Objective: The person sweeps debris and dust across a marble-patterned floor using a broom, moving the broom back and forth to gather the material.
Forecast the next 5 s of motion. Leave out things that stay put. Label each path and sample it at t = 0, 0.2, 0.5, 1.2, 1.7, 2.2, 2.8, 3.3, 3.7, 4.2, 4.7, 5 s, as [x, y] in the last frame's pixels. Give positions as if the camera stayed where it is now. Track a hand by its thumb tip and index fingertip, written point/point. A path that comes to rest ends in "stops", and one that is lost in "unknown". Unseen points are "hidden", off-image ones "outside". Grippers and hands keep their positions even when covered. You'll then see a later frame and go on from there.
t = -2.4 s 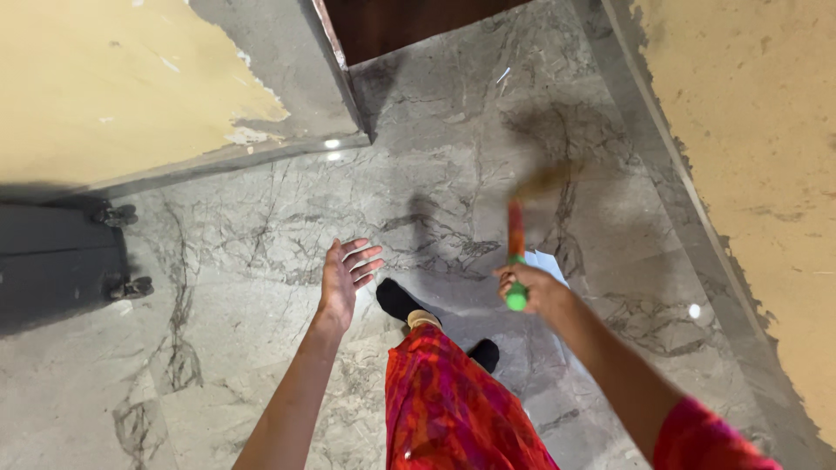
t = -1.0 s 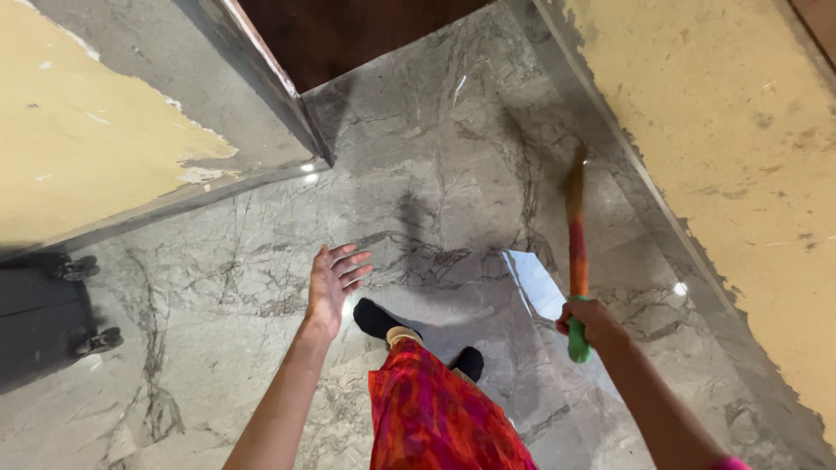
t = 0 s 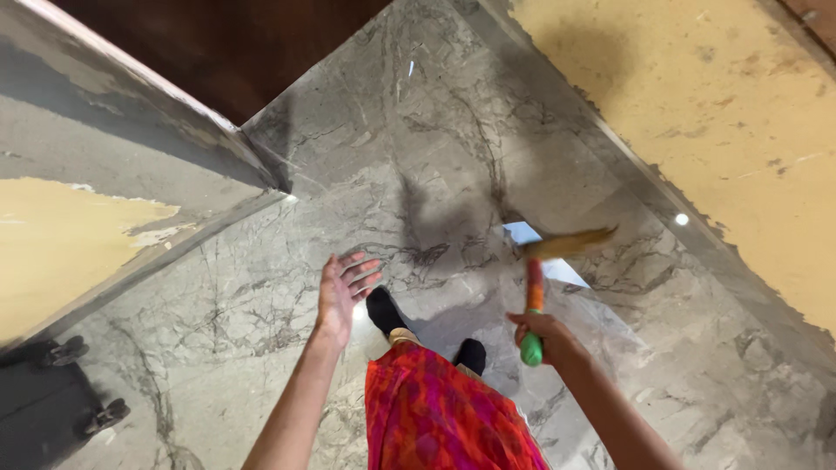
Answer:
straw broom with red, orange and green handle: [534, 274] [488, 201] [518, 143] [463, 100] [419, 182] [482, 209] [350, 171] [450, 190] [532, 271] [680, 467] [579, 353] outside
left hand: [331, 257]/[362, 256] [333, 240]/[364, 240] [296, 232]/[323, 229] [284, 208]/[318, 207] [286, 234]/[320, 232] [282, 255]/[315, 248] [240, 312]/[277, 299] [260, 304]/[295, 290] [359, 270]/[392, 265] [364, 325]/[397, 325] [380, 375]/[411, 376] [362, 390]/[393, 389]
right hand: [510, 314]/[519, 321] [504, 280]/[523, 272] [528, 247]/[535, 254] [487, 190]/[491, 197] [439, 242]/[439, 247] [434, 257]/[444, 262] [411, 270]/[424, 264] [513, 272]/[526, 254] [570, 340]/[588, 332] outside [570, 448]/[573, 445] outside

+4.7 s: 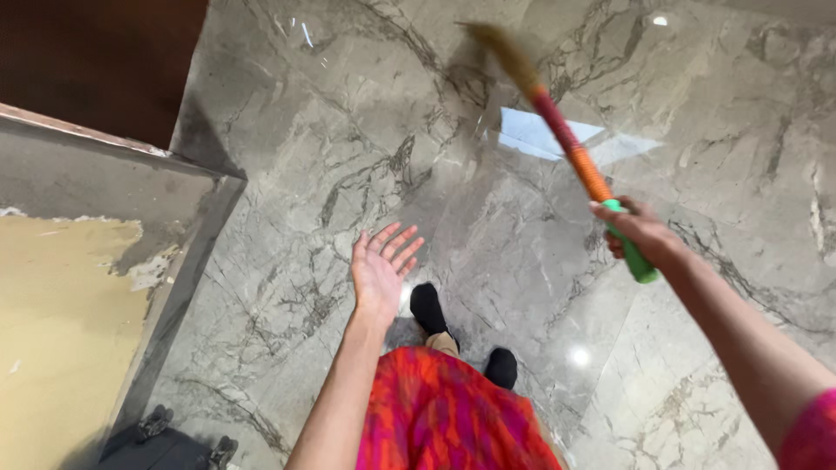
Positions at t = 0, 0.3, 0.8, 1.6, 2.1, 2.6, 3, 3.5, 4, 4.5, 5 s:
straw broom with red, orange and green handle: [555, 120] [706, 201] [550, 185] [614, 196] [548, 104] [501, 156] [557, 105] [481, 164] [481, 180] [571, 190] [507, 194]
left hand: [363, 232]/[398, 224] [357, 256]/[390, 246] [390, 262]/[422, 253] [365, 262]/[396, 253] [328, 249]/[362, 240] [390, 207]/[411, 205] [422, 177]/[422, 174] [465, 200]/[462, 176] [398, 194]/[393, 183] [408, 204]/[401, 189] [430, 198]/[423, 183]
right hand: [594, 210]/[601, 212] [678, 245]/[688, 252] [560, 263]/[579, 249] [581, 243]/[594, 251] [564, 202]/[579, 202] [539, 239]/[553, 244] [569, 193]/[591, 184] [502, 193]/[524, 165] [488, 211]/[495, 186] [565, 217]/[582, 200] [507, 213]/[519, 194]

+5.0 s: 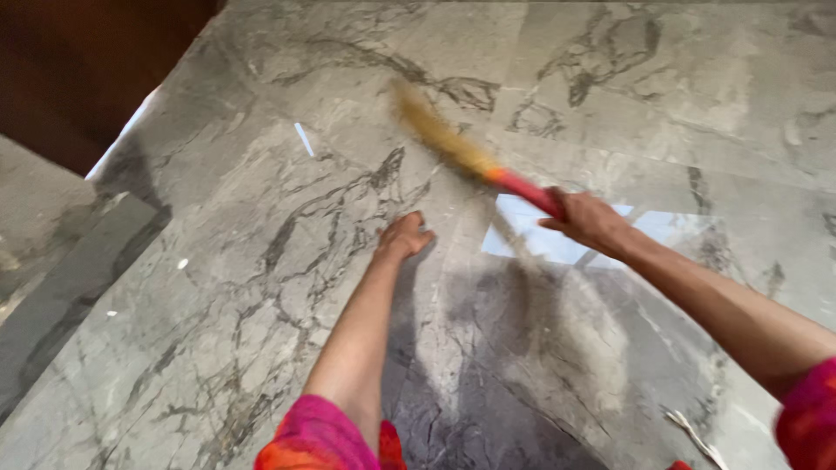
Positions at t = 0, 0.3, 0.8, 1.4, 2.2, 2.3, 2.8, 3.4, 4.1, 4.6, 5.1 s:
straw broom with red, orange and green handle: [536, 196] [632, 134] [584, 199] [638, 179] [638, 179] [608, 189] [687, 187] [759, 234] [695, 163] [583, 181] [651, 142]
left hand: [433, 235]/[421, 222] [413, 237]/[403, 223] [404, 235]/[392, 227] [399, 234]/[385, 226] [391, 234]/[379, 228] [391, 231]/[378, 224] [391, 229]/[380, 222] [402, 226]/[393, 223] [394, 231]/[389, 222] [394, 232]/[387, 220] [401, 242]/[394, 230]
right hand: [543, 222]/[551, 195] [632, 168]/[648, 143] [586, 226]/[596, 194] [633, 214]/[654, 187] [624, 204]/[650, 180] [614, 221]/[627, 184] [666, 215]/[697, 178] [737, 268]/[773, 246] [684, 200]/[716, 151] [593, 211]/[594, 171] [630, 165]/[638, 168]

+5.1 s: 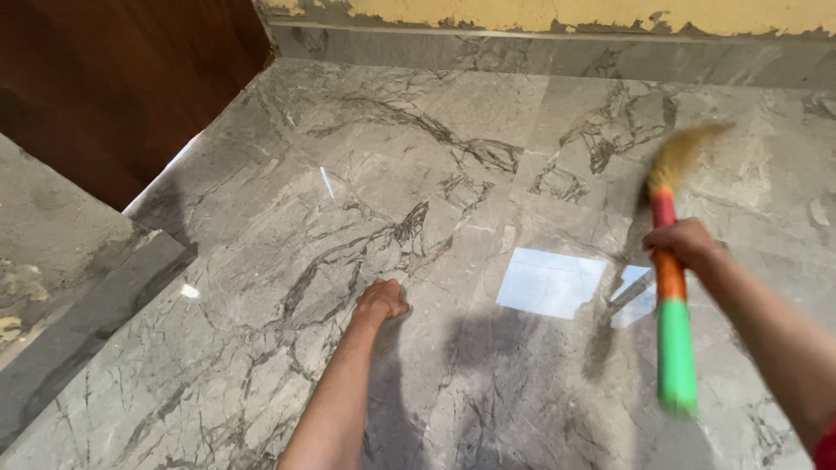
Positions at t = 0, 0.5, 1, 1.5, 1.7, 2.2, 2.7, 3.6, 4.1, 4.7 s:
straw broom with red, orange and green handle: [665, 218] [573, 178] [535, 241] [678, 265] [608, 306] [637, 369] [492, 364] [404, 288] [337, 314] [341, 311]
left hand: [406, 309]/[400, 296] [403, 309]/[396, 296] [405, 309]/[396, 295] [401, 307]/[398, 296] [399, 308]/[399, 296] [382, 303]/[381, 295] [270, 276]/[269, 282] [82, 394]/[51, 407] outside outside
right hand: [644, 241]/[653, 243] [583, 227]/[589, 177] [570, 272]/[548, 227] [660, 290]/[686, 271] [619, 356]/[632, 327] [675, 405]/[669, 352] [539, 368]/[531, 338] [447, 310]/[419, 300] [371, 332]/[351, 305] [377, 326]/[365, 298]

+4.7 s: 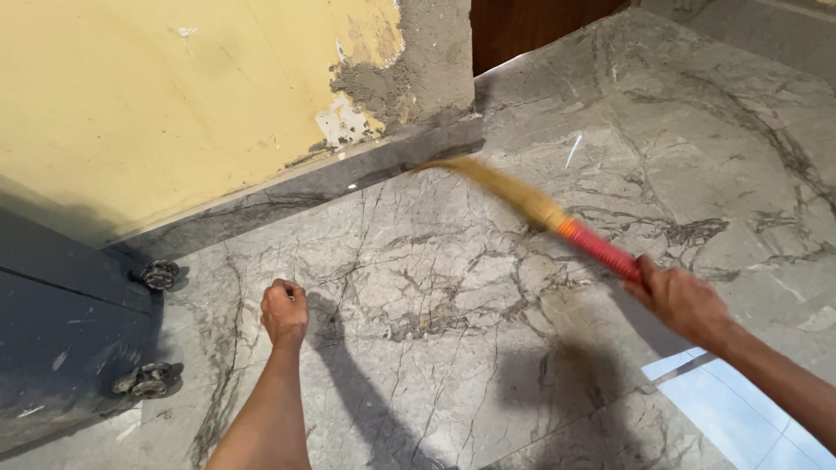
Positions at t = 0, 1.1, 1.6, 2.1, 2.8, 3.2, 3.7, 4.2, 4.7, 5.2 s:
straw broom with red, orange and green handle: [609, 255] [567, 309] [598, 336] [756, 279] [809, 261] [581, 305] [749, 328] outside [792, 318] outside
left hand: [296, 289]/[295, 289] [339, 288]/[335, 290] [356, 277]/[354, 279] [390, 277]/[388, 278] [391, 280]/[388, 281] [337, 296]/[340, 307] [349, 275]/[356, 287] [469, 235]/[471, 246] [485, 222]/[484, 231] [480, 209]/[488, 214]
right hand: [633, 292]/[642, 262] [589, 338]/[598, 299] [634, 375]/[640, 331] [759, 321]/[770, 316] [805, 306]/outside [613, 341]/[613, 290] [801, 387]/[813, 329] outside [793, 354]/[797, 360] outside

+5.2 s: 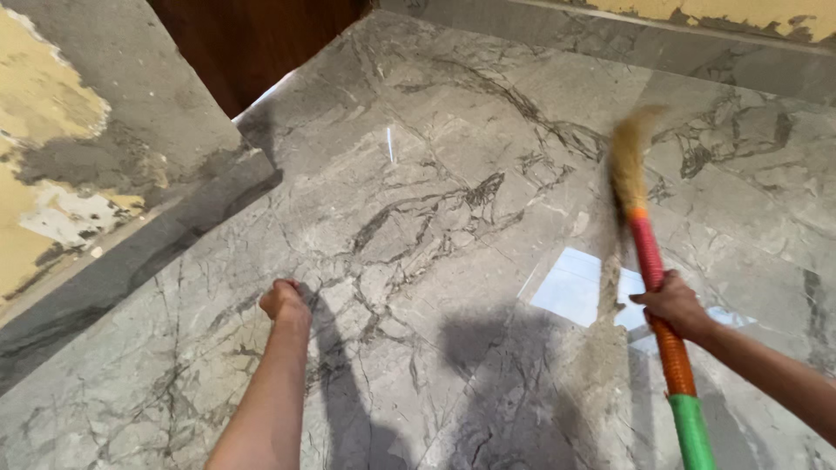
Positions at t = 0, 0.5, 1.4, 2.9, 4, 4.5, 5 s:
straw broom with red, orange and green handle: [647, 252] [577, 195] [616, 162] [558, 176] [625, 189] [519, 225] [579, 258]
left hand: [285, 285]/[293, 287] [308, 287]/[315, 288] [314, 272]/[321, 274] [315, 278]/[323, 282] [303, 289]/[309, 290] [333, 271]/[337, 274] [356, 262]/[363, 267]
right hand: [631, 292]/[654, 277] [579, 245]/[598, 215] [613, 215]/[636, 193] [579, 238]/[603, 195] [591, 243]/[621, 226] [541, 295]/[552, 265] [543, 319]/[578, 303]

